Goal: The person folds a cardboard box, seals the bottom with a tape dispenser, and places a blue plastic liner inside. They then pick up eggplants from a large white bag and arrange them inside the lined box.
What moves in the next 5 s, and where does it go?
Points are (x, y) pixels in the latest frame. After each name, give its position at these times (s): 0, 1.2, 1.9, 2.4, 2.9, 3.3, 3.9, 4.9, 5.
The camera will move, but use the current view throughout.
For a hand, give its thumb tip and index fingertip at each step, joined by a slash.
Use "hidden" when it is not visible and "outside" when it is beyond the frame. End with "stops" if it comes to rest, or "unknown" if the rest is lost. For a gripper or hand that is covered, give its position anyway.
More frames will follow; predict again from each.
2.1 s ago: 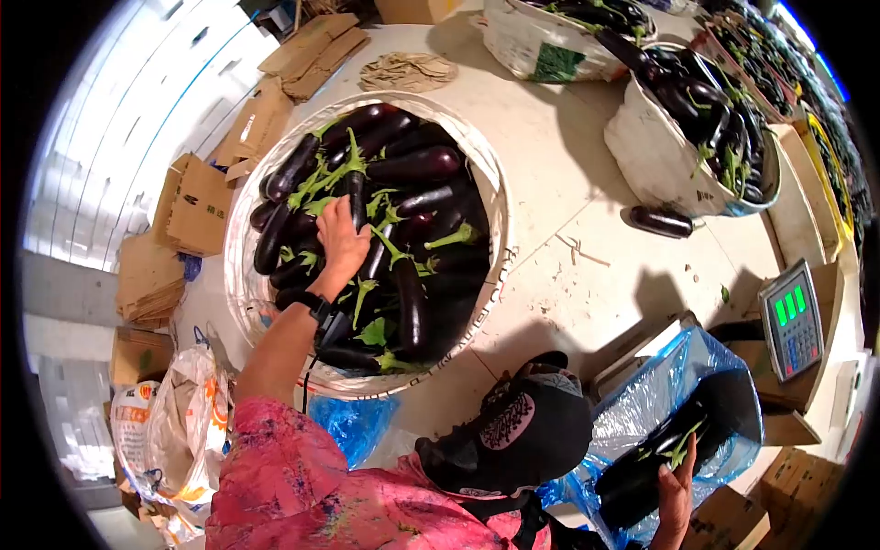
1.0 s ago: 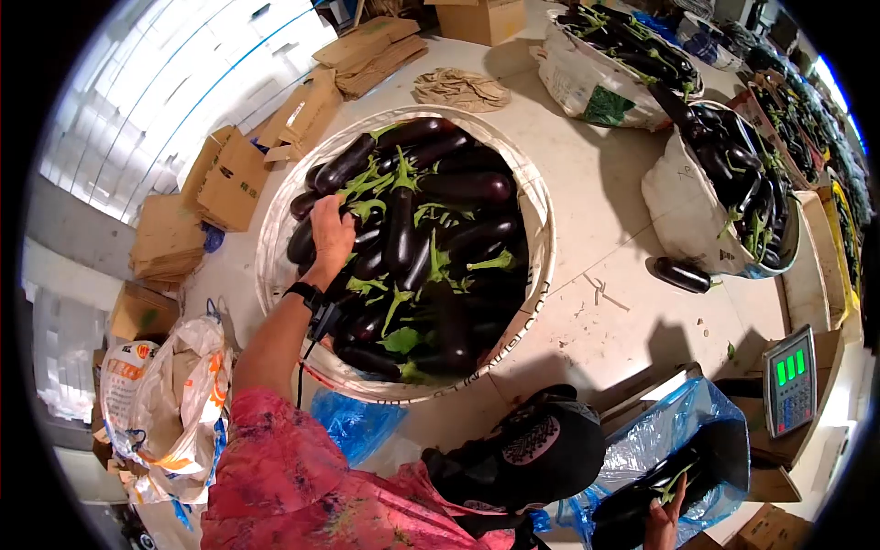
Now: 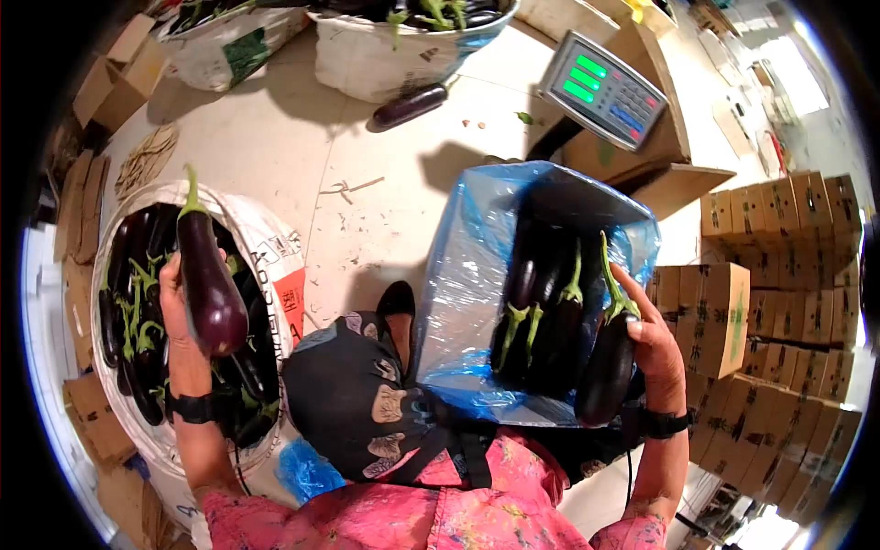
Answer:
dark eggplant with long curved stem: (606, 366) (667, 351) (641, 349) (624, 347) (597, 276) (213, 250) hidden hidden hidden
plump reddish-purple eggplant: (210, 282) (534, 340) (526, 333) (525, 333) (571, 333) (546, 327) (546, 327) (597, 358) (629, 368)
left hand: (176, 251)/(205, 242) (565, 316)/(542, 260) (560, 315)/(537, 259) (557, 335)/(535, 267) (595, 314)/(598, 217) (227, 272)/(203, 242) (342, 210)/(343, 176) (596, 267)/(597, 235) (597, 264)/(610, 244)
right hand: (636, 325)/(612, 271) (696, 308)/(668, 282) (664, 306)/(646, 279) (649, 310)/(638, 280) (624, 312)/(624, 267) (598, 316)/(590, 297) (585, 310)/(582, 294) (607, 322)/(587, 290) (644, 334)/(610, 304)

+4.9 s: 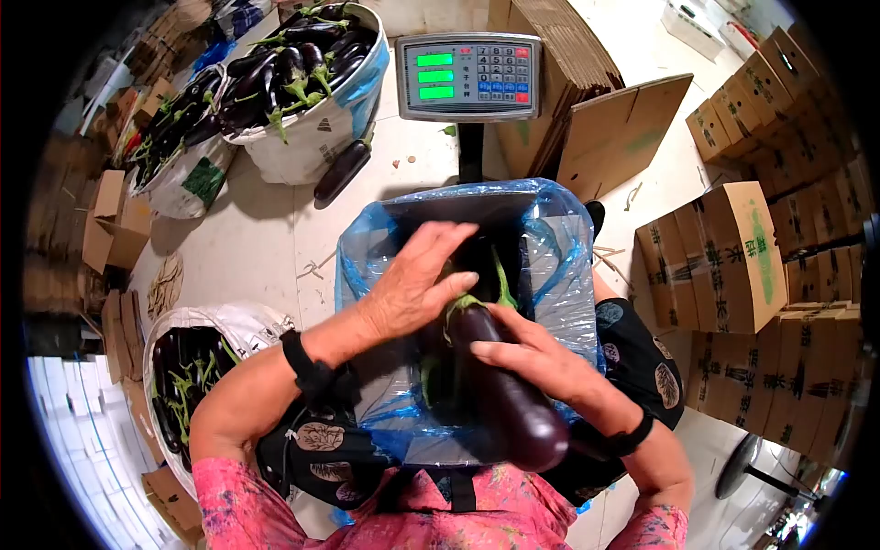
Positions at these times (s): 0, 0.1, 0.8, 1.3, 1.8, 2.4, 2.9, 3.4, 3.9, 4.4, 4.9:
plump reddish-purple eggplant: (506, 385) (525, 396) (494, 365) (467, 345) (462, 339) (458, 356) (458, 356) (457, 366) stops
blue plastic liner: (467, 319) (467, 319) (467, 319) (467, 319) (467, 319) (467, 319) (467, 319) (467, 319) (463, 309) (456, 334) (449, 342)
left hand: (470, 285)/(468, 246) (464, 283)/(481, 252) (469, 255)/(472, 270) (486, 286)/(477, 265) (477, 278)/(469, 266) (489, 293)/(468, 280) (468, 281)/(465, 255) (373, 175)/(369, 169) (378, 188)/(380, 195) (340, 250)/(340, 199) (354, 296)/(361, 292)
right hand: (479, 349)/(485, 308) (507, 360)/(493, 323) (475, 344)/(498, 281) (453, 336)/(495, 281) (501, 350)/(506, 313) (465, 380)/(470, 326) (465, 378)/(465, 327) (555, 263)/(576, 219) (542, 201)/(540, 197) (552, 342)/(550, 303) (520, 387)/(523, 362)

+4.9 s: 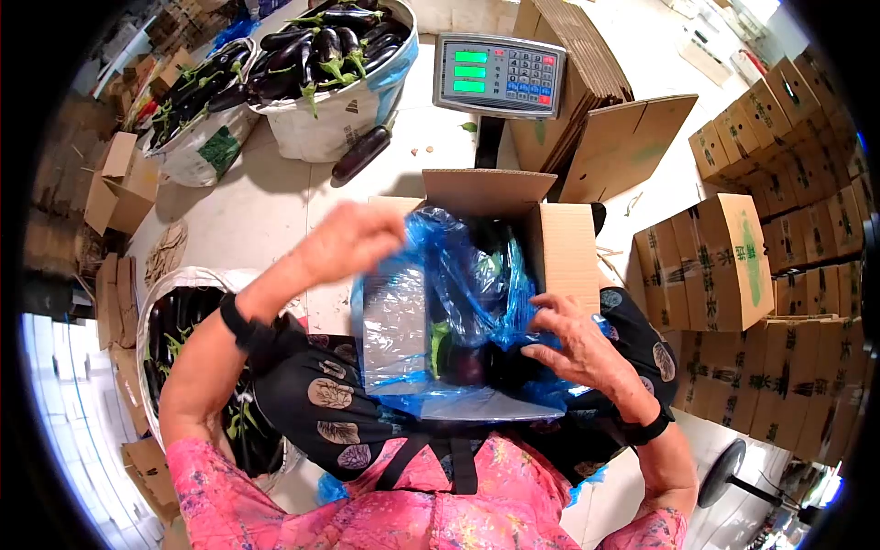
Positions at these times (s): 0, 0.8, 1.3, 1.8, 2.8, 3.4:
blue plastic liner: (465, 309) (488, 325) (471, 319) (447, 312) (475, 273) (448, 298)
left hand: (392, 246)/(397, 245) (419, 390)/(419, 368) (423, 387)/(421, 384) (424, 423)/(421, 401) (520, 364)/(521, 342) (427, 292)/(435, 277)
right hand: (533, 348)/(538, 324) (567, 400)/(562, 369) (582, 361)/(571, 361) (524, 418)/(529, 400) (502, 338)/(489, 322) (514, 321)/(497, 303)

